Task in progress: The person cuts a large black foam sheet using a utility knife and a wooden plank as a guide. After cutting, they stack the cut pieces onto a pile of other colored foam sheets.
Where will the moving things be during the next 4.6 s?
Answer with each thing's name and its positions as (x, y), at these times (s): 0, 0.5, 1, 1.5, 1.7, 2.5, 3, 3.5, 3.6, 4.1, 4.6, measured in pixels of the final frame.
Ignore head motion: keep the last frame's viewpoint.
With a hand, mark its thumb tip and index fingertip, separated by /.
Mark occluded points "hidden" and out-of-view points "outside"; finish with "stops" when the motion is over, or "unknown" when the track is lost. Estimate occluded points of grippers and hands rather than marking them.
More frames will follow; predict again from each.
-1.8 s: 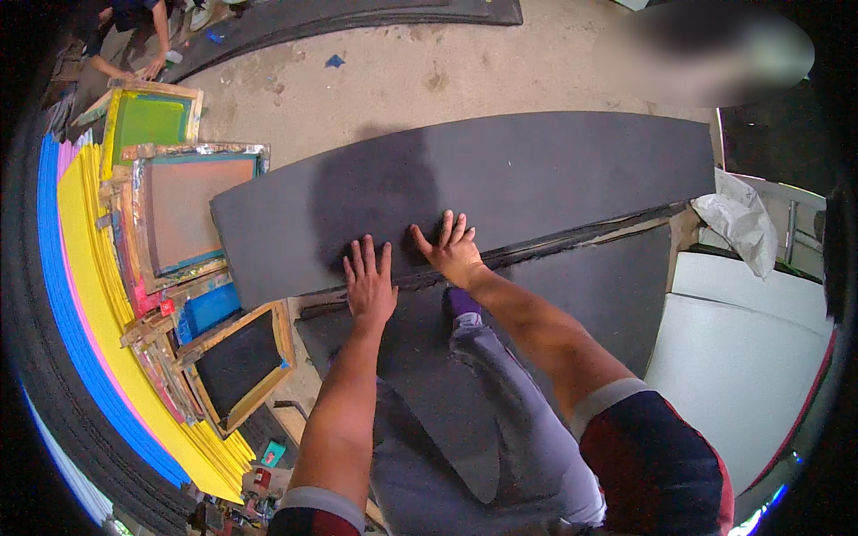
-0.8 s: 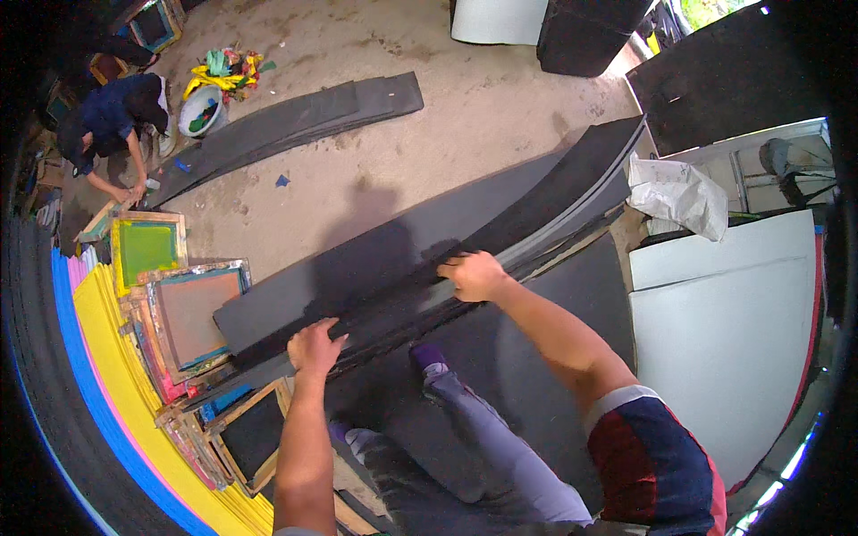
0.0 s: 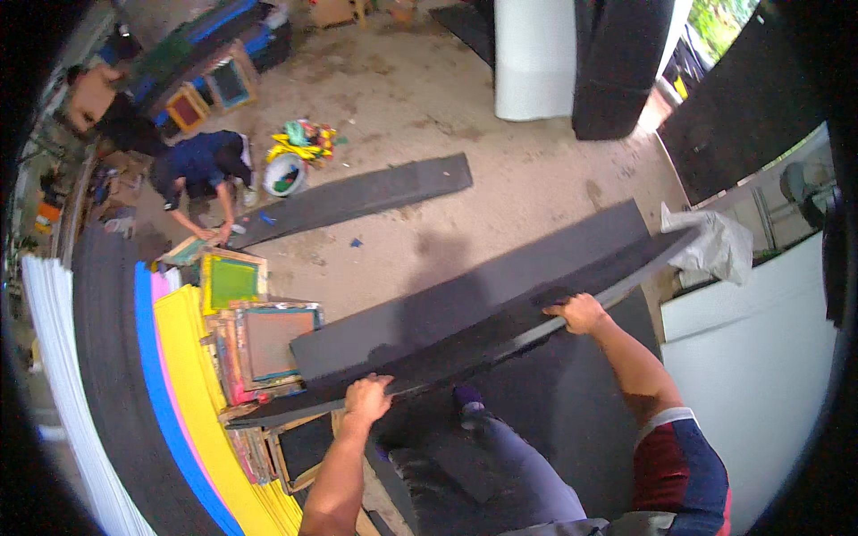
bunch of long black foam strips: (469, 346) (334, 399) (205, 501) (144, 529) hidden (104, 445) (89, 426) (92, 431) (95, 434) (97, 457) (94, 453)
left hand: (390, 396)/(391, 376) (297, 467)/(285, 442) outside outside outside (175, 506)/(156, 497) (171, 502)/(153, 497) (167, 497)/(146, 490) stops
right hand: (568, 323)/(546, 311) (495, 331)/(459, 314) (286, 368)/(247, 370) (133, 397)/(119, 417) (91, 388)/(85, 407) (111, 354)/(100, 368) (110, 352)/(97, 367) (112, 357)/(97, 368) (111, 356)/(96, 365) (119, 422)/(108, 415) (116, 425)/(111, 418)

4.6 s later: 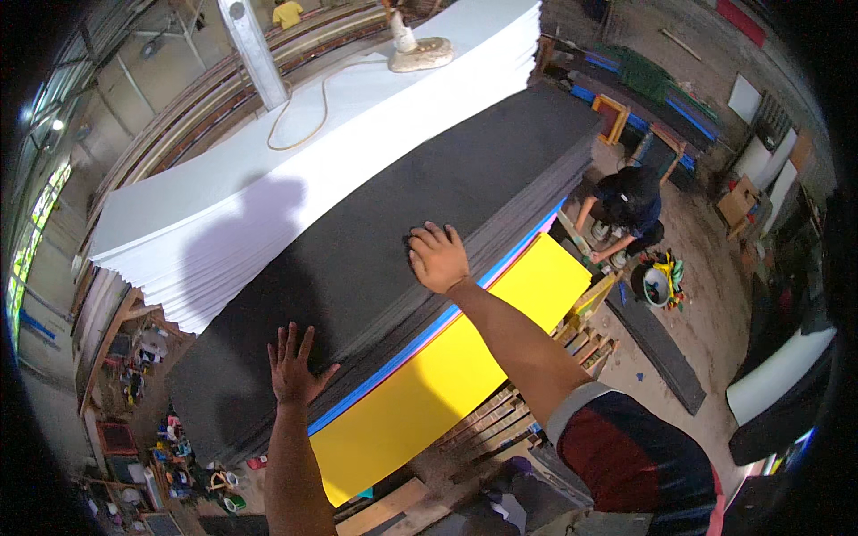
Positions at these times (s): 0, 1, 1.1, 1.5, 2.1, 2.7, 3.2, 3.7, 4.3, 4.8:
bunch of long black foam strips: (369, 248) (466, 196) stops
bunch of long black foam strips: (594, 442) (594, 442) (594, 442) (594, 442) (611, 476) (616, 476) (623, 478) (618, 491) (621, 487) (638, 491)
left hand: (337, 368)/(309, 328) (548, 510)/(547, 487) (560, 512)/(562, 490) (578, 497)/(585, 478) (586, 487)/(602, 466) (598, 480)/(617, 466) (619, 478)/(627, 469) (619, 474)/(624, 465) (628, 479)/(631, 470) (644, 495)/(649, 485)
right hand: (413, 257)/(413, 240) (585, 500)/(595, 486) (592, 507)/(603, 494) (612, 504)/(622, 492) (615, 491)/(615, 480) (625, 492)/(629, 479) (645, 492)/(647, 483) (656, 504)/(657, 495) (658, 519)/(660, 506) (681, 523)/(682, 509)

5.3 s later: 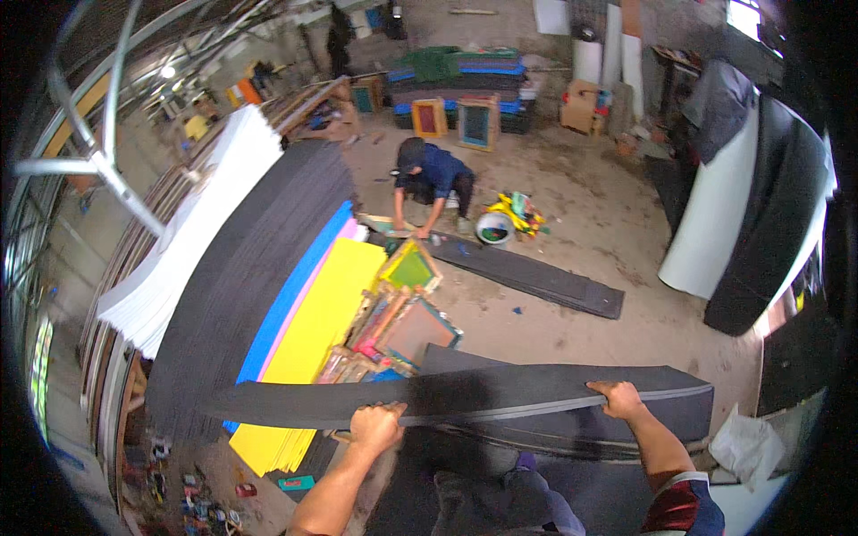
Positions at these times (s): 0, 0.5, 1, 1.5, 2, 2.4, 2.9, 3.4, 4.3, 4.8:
bunch of long black foam strips: (483, 391) (297, 373) (184, 283) (210, 267) (214, 267) (208, 283) (211, 275) (216, 255) (212, 266) (193, 284)
left hand: (396, 426)/(400, 407) (253, 443)/(245, 424) (163, 398)/(150, 373) (192, 373)/(187, 352) (206, 355)/(193, 337) (211, 345)/(195, 330) (211, 342)/(195, 328) (211, 346)/(193, 328) (210, 337)/(193, 319) (248, 347)/(227, 335)
right hand: (604, 402)/(588, 383) (428, 340)/(392, 327) (249, 246)/(227, 243) (249, 243)/(236, 242) (262, 238)/(246, 236) (267, 232)/(248, 231) (269, 233)/(246, 229) (223, 267)/(224, 260) (228, 274)/(228, 260) (294, 343)/(293, 323)

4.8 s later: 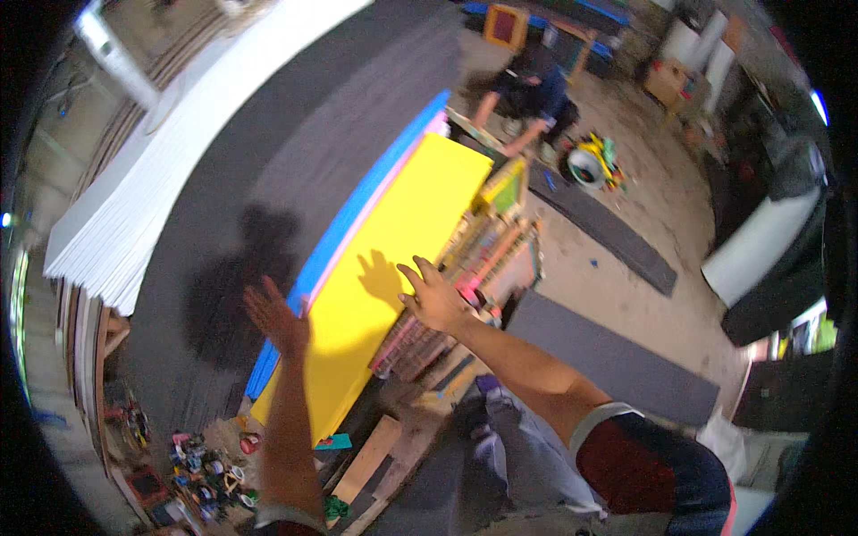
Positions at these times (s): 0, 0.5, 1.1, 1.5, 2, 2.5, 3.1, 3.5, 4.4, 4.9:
bunch of long black foam strips: (610, 355) (610, 355) (610, 355) (610, 355) (620, 375) (631, 384) (633, 398) (646, 396) (521, 413) (306, 345)
left hand: (311, 294)/(276, 276) (545, 434)/(537, 413) (575, 419)/(576, 395) (579, 399)/(588, 373) (576, 397)/(590, 372) (600, 387)/(606, 372) (597, 396)/(600, 384) (626, 409)/(631, 394) (447, 523)/(449, 497) (279, 506)/(259, 481)
right hand: (408, 296)/(408, 264) (550, 405)/(559, 383) (604, 412)/(613, 395) (617, 397)/(618, 384) (617, 398)/(615, 385) (640, 396)/(637, 385) (661, 424)/(660, 415) (685, 421)/(683, 413) (658, 365)/(636, 356) (520, 230)/(455, 221)

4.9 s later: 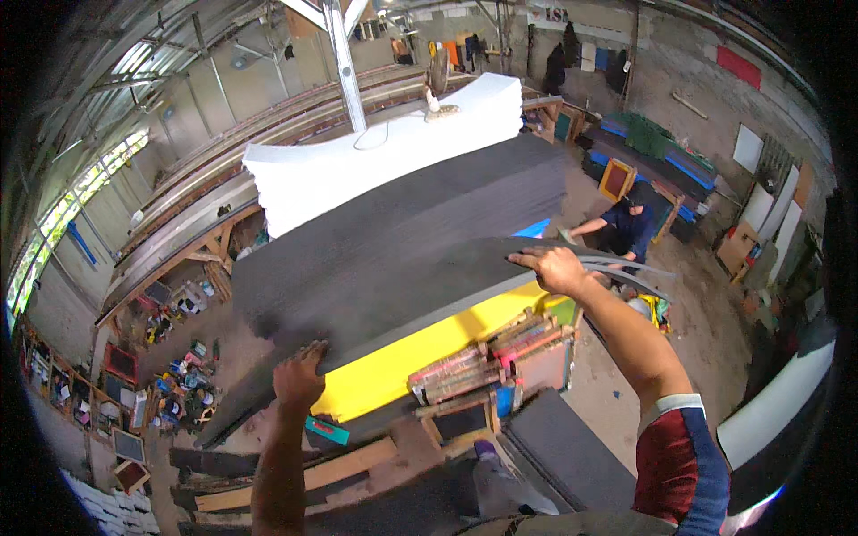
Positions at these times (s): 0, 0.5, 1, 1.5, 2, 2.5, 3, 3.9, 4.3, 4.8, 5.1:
bunch of long black foam strips: (409, 295) (389, 184) (401, 198) (411, 191) (410, 191) (411, 190) (412, 192) (413, 186) (426, 185) stops
left hand: (315, 374)/(322, 347) (308, 266)/(315, 238) (340, 278)/(338, 251) (340, 269)/(340, 244) (328, 274)/(326, 248) (339, 267)/(330, 243) (347, 263)/(337, 245) (346, 275)/(334, 245) (346, 263)/(330, 240) (492, 410)/(487, 395) (530, 492)/(527, 481)
right hand: (540, 274)/(512, 259) (474, 176)/(453, 165) (468, 204)/(448, 194) (466, 205)/(446, 189) (455, 209)/(432, 193) (436, 207)/(434, 192) (444, 212)/(447, 191) (431, 203)/(435, 199) (433, 244)/(440, 228) (518, 405)/(530, 388) (549, 482)/(562, 472)

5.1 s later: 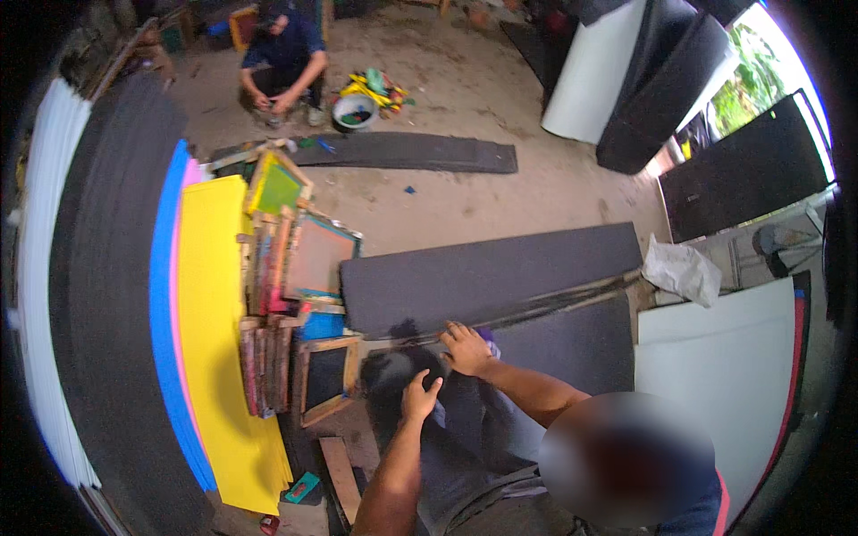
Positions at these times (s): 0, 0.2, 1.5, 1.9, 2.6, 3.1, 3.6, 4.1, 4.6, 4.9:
bunch of long black foam strips: (496, 275) (496, 275) (496, 275) (494, 279) (492, 274) (506, 272) (515, 278) (519, 277) (525, 273) (538, 268)
left hand: (441, 380)/(426, 369) (462, 369)/(446, 355) (462, 329)/(455, 303) (466, 326)/(457, 303) (467, 315)/(460, 291) (462, 312)/(466, 285) (462, 301)/(461, 285) (461, 299)/(461, 285) (460, 291)/(461, 277) (475, 291)/(476, 277)
right hand: (443, 355)/(441, 333) (488, 347)/(488, 327) (498, 307)/(485, 297) (496, 308)/(480, 300) (490, 305)/(476, 297) (501, 292)/(496, 280) (512, 285)/(504, 275) (549, 281)/(543, 273) (584, 284)/(574, 271) (604, 279)/(593, 267)

